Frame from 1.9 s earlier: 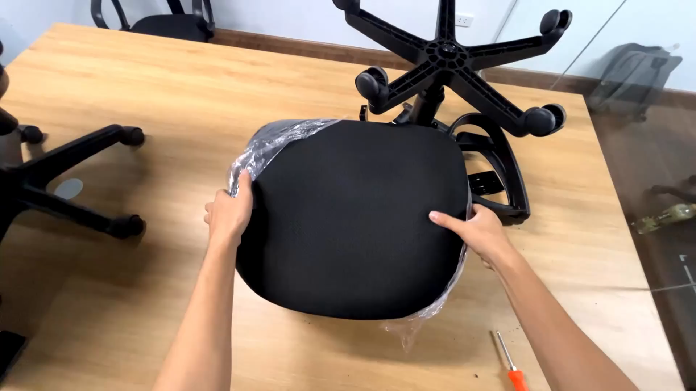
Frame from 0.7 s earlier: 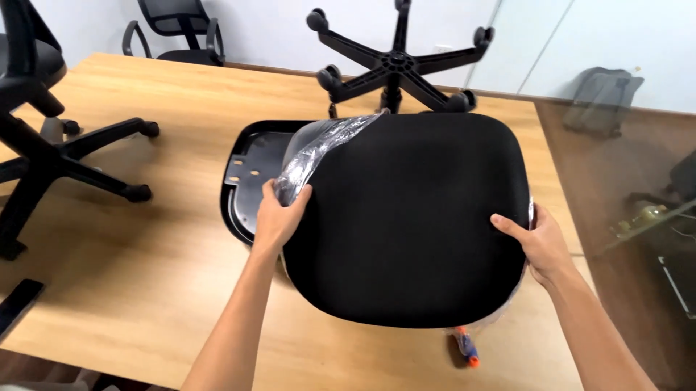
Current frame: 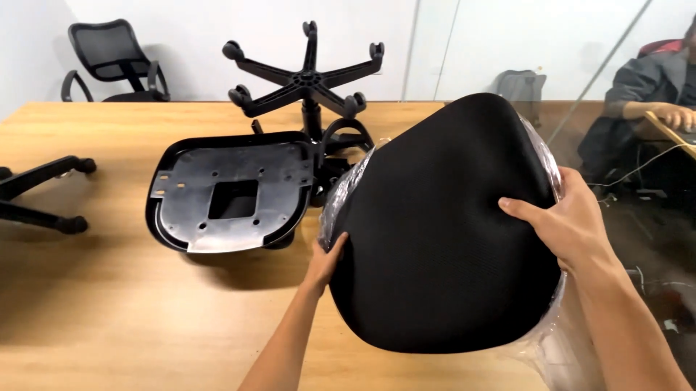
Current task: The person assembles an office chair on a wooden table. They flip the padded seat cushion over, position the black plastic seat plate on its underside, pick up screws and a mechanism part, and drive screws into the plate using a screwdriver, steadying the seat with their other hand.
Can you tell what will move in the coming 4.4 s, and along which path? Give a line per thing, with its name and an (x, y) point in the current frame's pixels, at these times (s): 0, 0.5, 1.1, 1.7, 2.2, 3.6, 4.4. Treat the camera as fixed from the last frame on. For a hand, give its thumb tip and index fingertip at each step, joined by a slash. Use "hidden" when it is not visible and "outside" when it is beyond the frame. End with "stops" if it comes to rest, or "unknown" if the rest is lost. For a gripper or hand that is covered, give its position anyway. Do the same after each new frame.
padded black seat cushion with wooden underside: (446, 228) (476, 246) (451, 224) (380, 209) (340, 217) (398, 206) (392, 192)
left hand: (345, 235)/(323, 233) (397, 219)/(365, 200) (436, 184)/(424, 132) (371, 161)/(355, 130) (318, 172)/(304, 145) (366, 200)/(328, 173) (356, 201)/(325, 185)
right hand: (504, 204)/(544, 172) (483, 224)/(516, 185) (446, 195)/(484, 154) (351, 190)/(374, 154) (313, 200)/(328, 176) (418, 237)/(425, 223) (422, 274)/(421, 230)

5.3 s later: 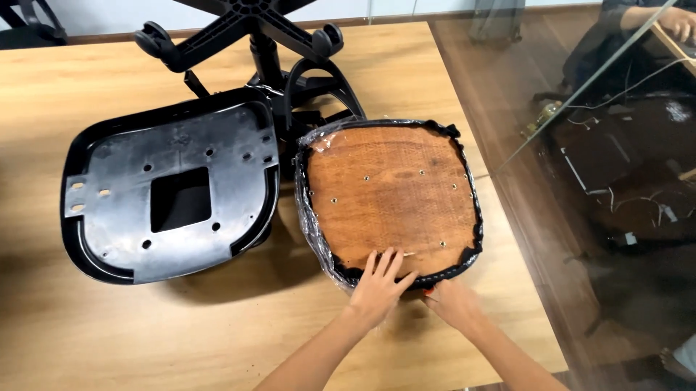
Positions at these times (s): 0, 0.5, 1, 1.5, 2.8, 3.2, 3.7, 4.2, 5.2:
padded black seat cushion with wooden underside: (389, 202) (393, 209) (396, 222) (396, 222) (396, 222) (401, 217) (407, 228) (404, 269) (404, 272)
orange and blue screwdriver: (427, 292) (429, 301) (432, 305) (445, 298) (282, 297) (279, 286) stops
left hand: (398, 305)/(413, 272) (381, 300)/(412, 276) (388, 301)/(417, 277) (423, 302)/(423, 272) (306, 276)/(295, 262) (343, 252)/(320, 233) (342, 264)/(319, 241) (329, 301)/(302, 274) (314, 298)/(309, 260)
right hand: (423, 297)/(429, 283) (427, 303)/(433, 302) (451, 339)/(467, 340) (476, 295)/(489, 296) (445, 248)/(452, 226) (462, 240)/(497, 216) (463, 256)/(501, 227) (460, 297)/(499, 264) (314, 256)/(311, 228)

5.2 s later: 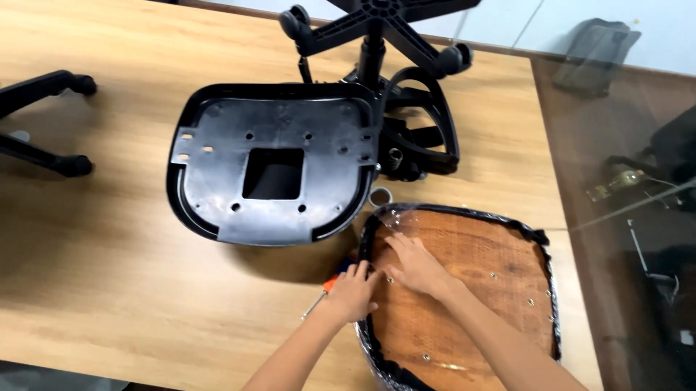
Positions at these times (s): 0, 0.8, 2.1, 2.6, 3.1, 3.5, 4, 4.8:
black plastic seat plate: (273, 168) (273, 168) (313, 190) (418, 175) (685, 213) (590, 232) (449, 281) (448, 303)
left hand: (374, 309)/(377, 269) (381, 243)/(386, 231) (353, 252)/(338, 203) (459, 265)/(454, 206) outside (652, 198)/(612, 133) (404, 221)/(361, 173) (357, 259)/(338, 225)
right hand: (387, 268)/(389, 239) (407, 242)/(407, 221) (417, 187)/(406, 184) (556, 192)/(542, 186) outside outside (463, 376)/(457, 307) (529, 299)/(549, 290)

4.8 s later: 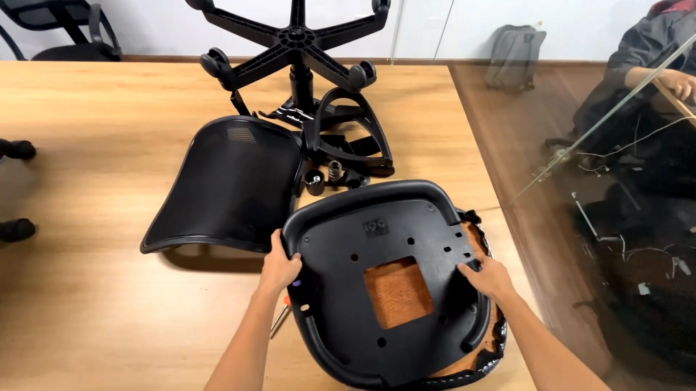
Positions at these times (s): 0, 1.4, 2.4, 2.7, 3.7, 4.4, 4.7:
black plastic seat plate: (394, 286) (413, 290) (418, 306) (401, 306) (423, 274) (407, 285) (400, 278)
left hand: (296, 255)/(276, 228) (322, 237)/(301, 218) (369, 242)/(352, 209) (324, 245)/(308, 233) (325, 235)/(306, 219) (321, 268)/(302, 250) (325, 256)/(309, 243)
right hand: (460, 267)/(478, 257) (496, 266)/(506, 267) (426, 231)/(409, 212) (408, 237)/(406, 213) (492, 239)/(496, 235) (472, 277)/(492, 270) (465, 249)/(482, 235)

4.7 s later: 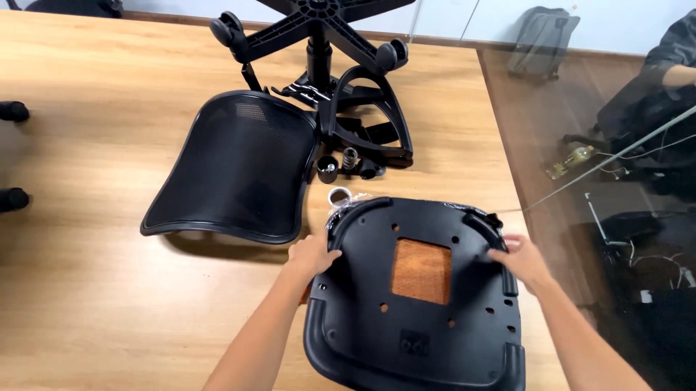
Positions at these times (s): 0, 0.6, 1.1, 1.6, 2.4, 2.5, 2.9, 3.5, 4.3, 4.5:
left hand: (339, 254)/(321, 238) (344, 251)/(322, 231) (350, 250)/(337, 214) (350, 250)/(336, 214) (332, 282)/(317, 262) (335, 294)/(316, 261) (335, 307)/(317, 273) (331, 297)/(316, 271) (328, 299)/(318, 293) (329, 299)/(316, 293)
right hand: (489, 253)/(506, 238) (495, 253)/(499, 238) (500, 249)/(505, 236) (498, 249)/(505, 240) (508, 274)/(517, 275) (504, 280)/(519, 279) (507, 291)/(525, 296) (514, 293)/(524, 289) (512, 292)/(520, 287) (513, 290)/(520, 285)

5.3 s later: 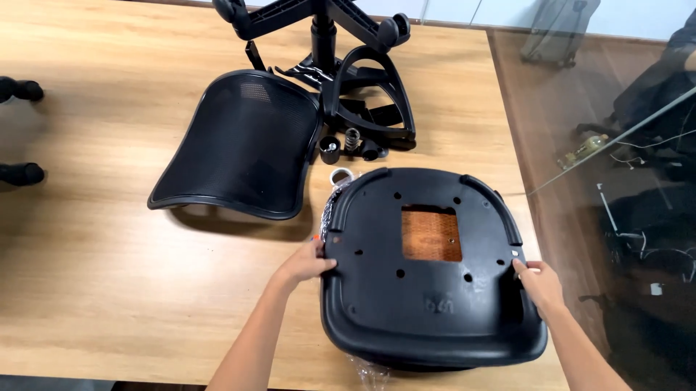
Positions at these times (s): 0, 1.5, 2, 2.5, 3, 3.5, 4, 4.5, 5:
black plastic seat plate: (432, 251) (436, 269) (454, 249) (438, 280) (422, 291) (433, 286) (426, 277) stops
left hand: (334, 262)/(334, 248) (332, 232)/(318, 221) (369, 247)/(347, 233) (358, 246)/(340, 207) (386, 212)/(393, 180) (330, 244)/(314, 237) (341, 225)/(330, 197) (336, 228)/(327, 200) (342, 237)/(328, 200)
right hand: (515, 264)/(528, 266) (537, 249)/(534, 255) (544, 276)/(538, 277) (534, 249)/(539, 248) (506, 260)/(509, 271) (519, 263)/(520, 280) (510, 282)/(518, 294) (509, 297)/(518, 309) (513, 281)/(512, 288)

